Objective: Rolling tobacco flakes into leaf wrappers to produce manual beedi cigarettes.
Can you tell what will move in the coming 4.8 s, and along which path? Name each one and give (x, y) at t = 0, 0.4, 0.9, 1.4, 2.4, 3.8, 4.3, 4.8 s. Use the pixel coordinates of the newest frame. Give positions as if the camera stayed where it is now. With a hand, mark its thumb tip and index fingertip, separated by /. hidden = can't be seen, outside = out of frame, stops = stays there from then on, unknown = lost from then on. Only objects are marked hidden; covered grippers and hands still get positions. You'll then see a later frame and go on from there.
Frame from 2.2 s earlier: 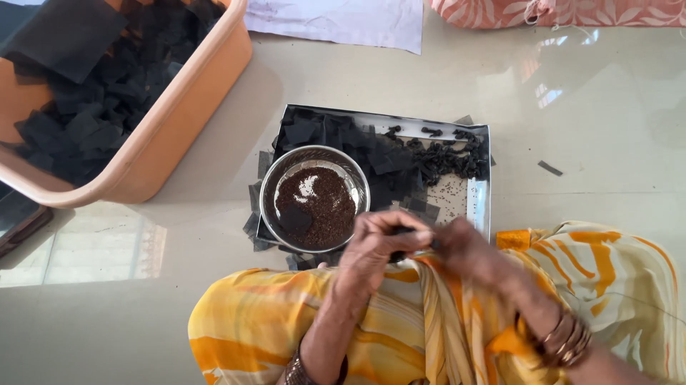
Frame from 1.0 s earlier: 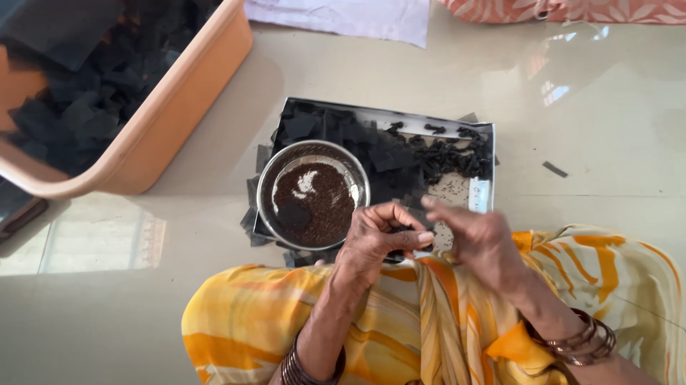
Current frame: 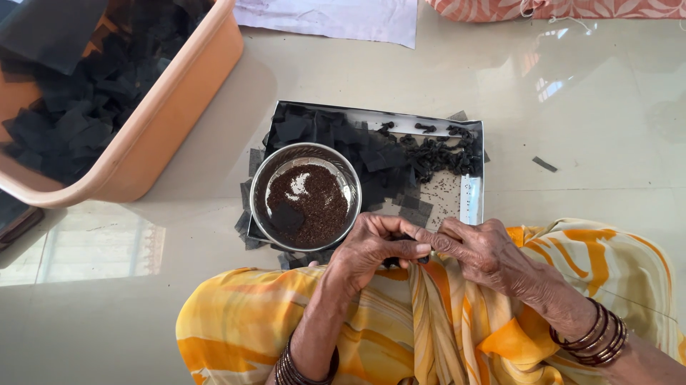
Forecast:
bundle of black fabric pieces: (407, 244) (406, 235) (388, 221) (322, 206) (361, 206) (376, 217) (396, 223) (399, 225)
thin thread: hidden hidden (416, 219) (486, 209) (404, 191) hidden hidden hidden
left hand: (425, 248)/(423, 241) (415, 232)/(419, 227) (400, 215)/(398, 209) (328, 195)/(320, 191) (375, 201)/(374, 201) (395, 212)/(394, 210) (405, 224)/(402, 208) (408, 228)/(411, 217)
right hand: (457, 248)/(417, 228) (455, 252)/(432, 230) (449, 214)/(448, 194) (513, 223)/(502, 226) (462, 173)/(449, 180) (452, 183)/(441, 156) (443, 230)/(401, 204) (443, 232)/(396, 204)

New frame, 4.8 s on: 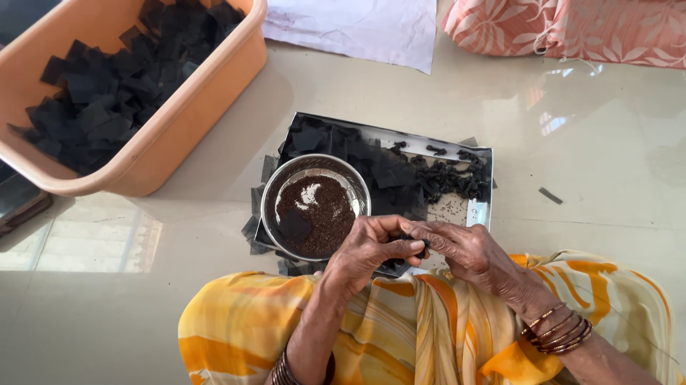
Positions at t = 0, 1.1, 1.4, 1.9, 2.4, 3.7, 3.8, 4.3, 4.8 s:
bundle of black fabric pieces: (409, 243) (371, 218) (387, 236) (384, 230) (377, 231) (377, 230) (377, 230) (379, 229) (385, 232)
small twisted black fabric piece: hidden hidden hidden hidden hidden hidden hidden (432, 202) (432, 236)
left hand: (418, 246)/(422, 236) (374, 211)/(374, 209) (397, 228)/(397, 229) (396, 229)/(394, 228) (391, 230)/(390, 230) (391, 228)/(396, 222) (390, 228)/(395, 222) (401, 235)/(395, 229) (405, 231)/(405, 230)
right hand: (451, 254)/(408, 222) (527, 242)/(522, 245) (481, 224)/(476, 227) (575, 194)/(559, 185) (511, 215)/(485, 198) (491, 191)/(486, 185) (444, 201)/(442, 197) (437, 199)/(445, 204) (445, 228)/(435, 221)

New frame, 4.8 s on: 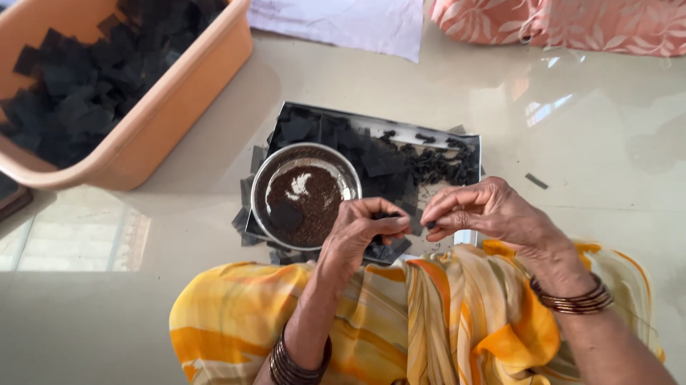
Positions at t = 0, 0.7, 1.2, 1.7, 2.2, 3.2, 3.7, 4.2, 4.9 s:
bundle of black fabric pieces: (384, 222) (389, 218) (386, 216) (391, 227) (381, 223) (366, 214) (377, 220) (393, 235) (384, 225)
small twisted black fabric piece: (431, 225) (407, 213) (406, 218) (413, 230) hidden hidden hidden hidden hidden
left hand: (404, 221)/(404, 220) (402, 220)/(400, 214) (401, 215)/(398, 216) (415, 231)/(408, 233) (403, 225)/(398, 228) (388, 211)/(384, 212) (394, 218)/(391, 215) (412, 238)/(407, 237) (408, 232)/(400, 227)
right hand: (444, 216)/(434, 210) (420, 220)/(418, 214) (408, 228)/(413, 211) (430, 239)/(411, 239) (429, 241)/(404, 227) (442, 178)/(430, 183) (401, 260)/(404, 274) (441, 209)/(438, 220) (435, 239)/(404, 206)

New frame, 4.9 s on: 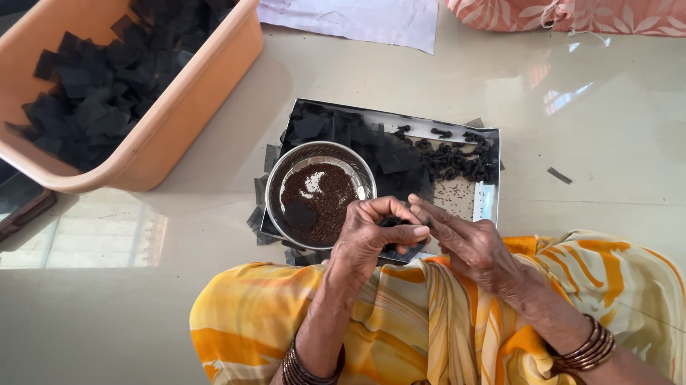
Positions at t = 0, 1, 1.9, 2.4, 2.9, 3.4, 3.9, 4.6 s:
bundle of black fabric pieces: (398, 225) (403, 222) (371, 216) (374, 216) (400, 228) (383, 215) (398, 218) (411, 228)
thin thread: hidden hidden hidden hidden (425, 228) (439, 219) hidden hidden
left hand: (422, 231)/(414, 226) (414, 218)/(415, 214) (385, 209)/(383, 206) (394, 216)/(391, 213) (417, 232)/(414, 230) (406, 215)/(399, 211) (415, 221)/(410, 217) (419, 226)/(423, 219)
right hand: (450, 237)/(418, 204) (446, 246)/(438, 223) (580, 190)/(579, 175) (431, 245)/(425, 250) (440, 211)/(435, 227) (492, 217)/(480, 222) (438, 225)/(415, 198) (455, 256)/(443, 230)

